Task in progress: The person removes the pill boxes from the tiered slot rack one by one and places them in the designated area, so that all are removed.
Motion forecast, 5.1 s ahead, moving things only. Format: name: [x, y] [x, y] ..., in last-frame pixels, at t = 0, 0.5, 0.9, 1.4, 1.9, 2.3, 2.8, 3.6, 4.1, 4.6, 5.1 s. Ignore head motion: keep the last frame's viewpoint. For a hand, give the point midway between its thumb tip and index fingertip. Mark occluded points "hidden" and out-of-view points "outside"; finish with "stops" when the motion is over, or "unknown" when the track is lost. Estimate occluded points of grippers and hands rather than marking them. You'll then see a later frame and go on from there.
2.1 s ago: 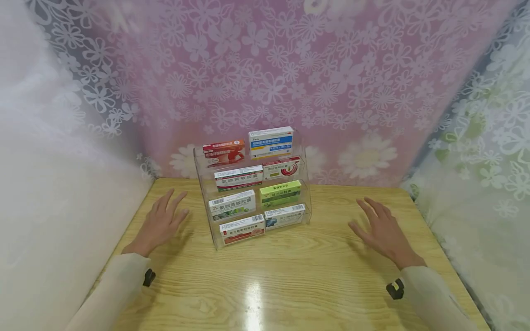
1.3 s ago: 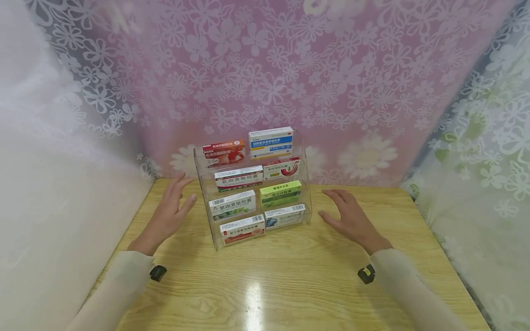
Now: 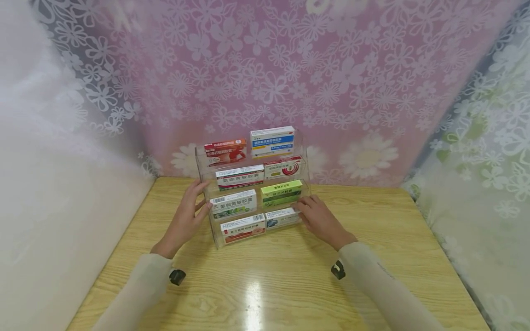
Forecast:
white pill box with blue head graphic: [284, 217] [293, 206] [318, 190] [344, 189] [340, 207] [340, 203] [336, 202] stops
right hand: [300, 210] [311, 197] [337, 183] [362, 184] [355, 196] [356, 193] [348, 203] [322, 190] [279, 213] [262, 220] [268, 213]

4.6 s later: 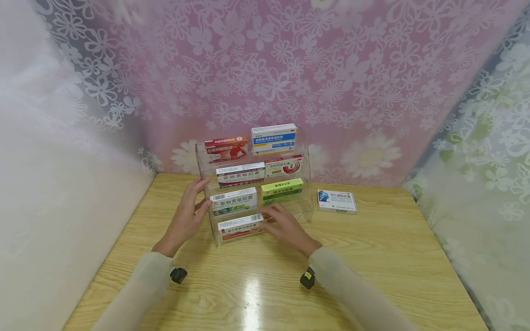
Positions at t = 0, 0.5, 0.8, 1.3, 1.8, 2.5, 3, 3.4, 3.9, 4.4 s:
white and red pill box with pink circle: [241, 227] [246, 220] [268, 207] [334, 189] [369, 193] [382, 209] [378, 207] [374, 203] stops
right hand: [263, 218] [268, 211] [291, 197] [359, 181] [393, 187] [404, 199] [387, 212] [385, 208] [363, 192] [316, 183]

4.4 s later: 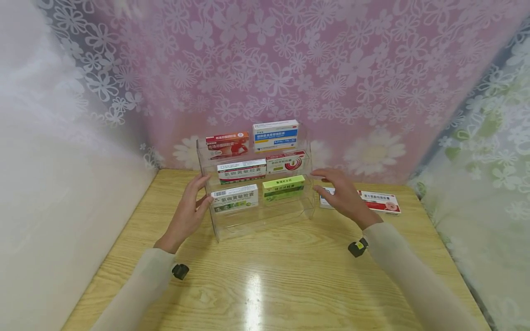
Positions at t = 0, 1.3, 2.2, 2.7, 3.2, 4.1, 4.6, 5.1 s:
lime green pill box: [284, 187] [301, 174] [380, 213] [381, 223] [380, 221] [373, 220] stops
right hand: [317, 181] [321, 169] [396, 204] [395, 215] [392, 228] [384, 213] [322, 184] [267, 187]

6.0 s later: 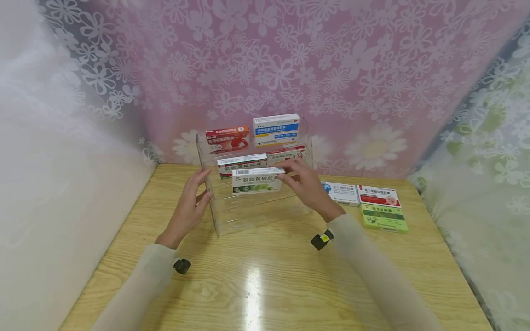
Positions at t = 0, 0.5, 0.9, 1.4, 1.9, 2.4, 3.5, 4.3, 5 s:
white pill box with green circles band: [258, 180] [319, 182] [344, 196] [343, 213] stops
white pill box with crimson and green stripes: [242, 164] [242, 164] [242, 164] [242, 164] [242, 164] [242, 164] [242, 164] [240, 167] [290, 161]
right hand: [282, 171] [344, 173] [368, 189] [364, 203] [357, 217] [358, 220] [304, 160] [266, 161] [317, 152]

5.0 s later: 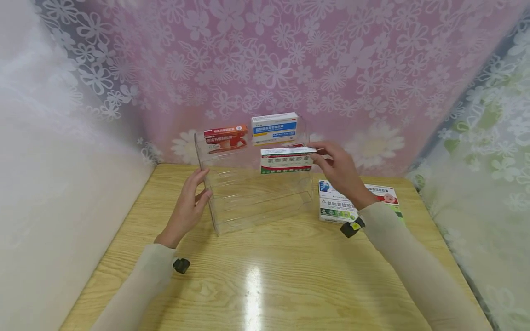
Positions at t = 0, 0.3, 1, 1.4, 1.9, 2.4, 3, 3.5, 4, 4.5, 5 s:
white pill box with crimson and green stripes: [287, 160] [335, 181] [392, 238] [394, 240] [390, 237] stops
white pill box with red swirl: [284, 155] [284, 155] [284, 155] [284, 155] [284, 155] [284, 155] [284, 155] [282, 156] [265, 163] [262, 154] [307, 164]
right hand: [315, 151] [361, 171] [412, 226] [417, 228] [413, 229] [415, 218] [357, 161] [301, 156] [280, 158] [282, 149] [328, 159]

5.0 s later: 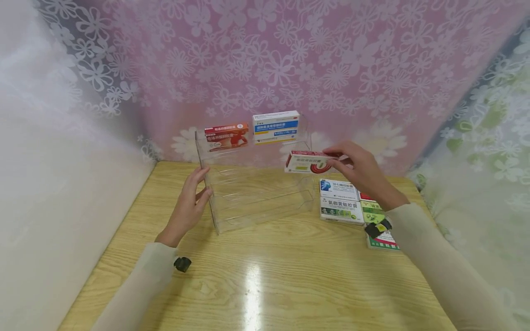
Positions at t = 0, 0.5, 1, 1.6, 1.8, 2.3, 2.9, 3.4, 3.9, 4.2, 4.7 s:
white pill box with red swirl: [309, 163] [341, 221] [345, 231] stops
white pill box with blue and yellow bands: [276, 127] [276, 127] [276, 127] [276, 127] [276, 127] [276, 127] [276, 127] [273, 123] [301, 117] [335, 156] [388, 227]
right hand: [330, 158] [357, 215] [359, 224] [357, 235] [357, 231] [345, 170] [306, 120] [294, 114] [329, 111] [359, 148] [410, 212]

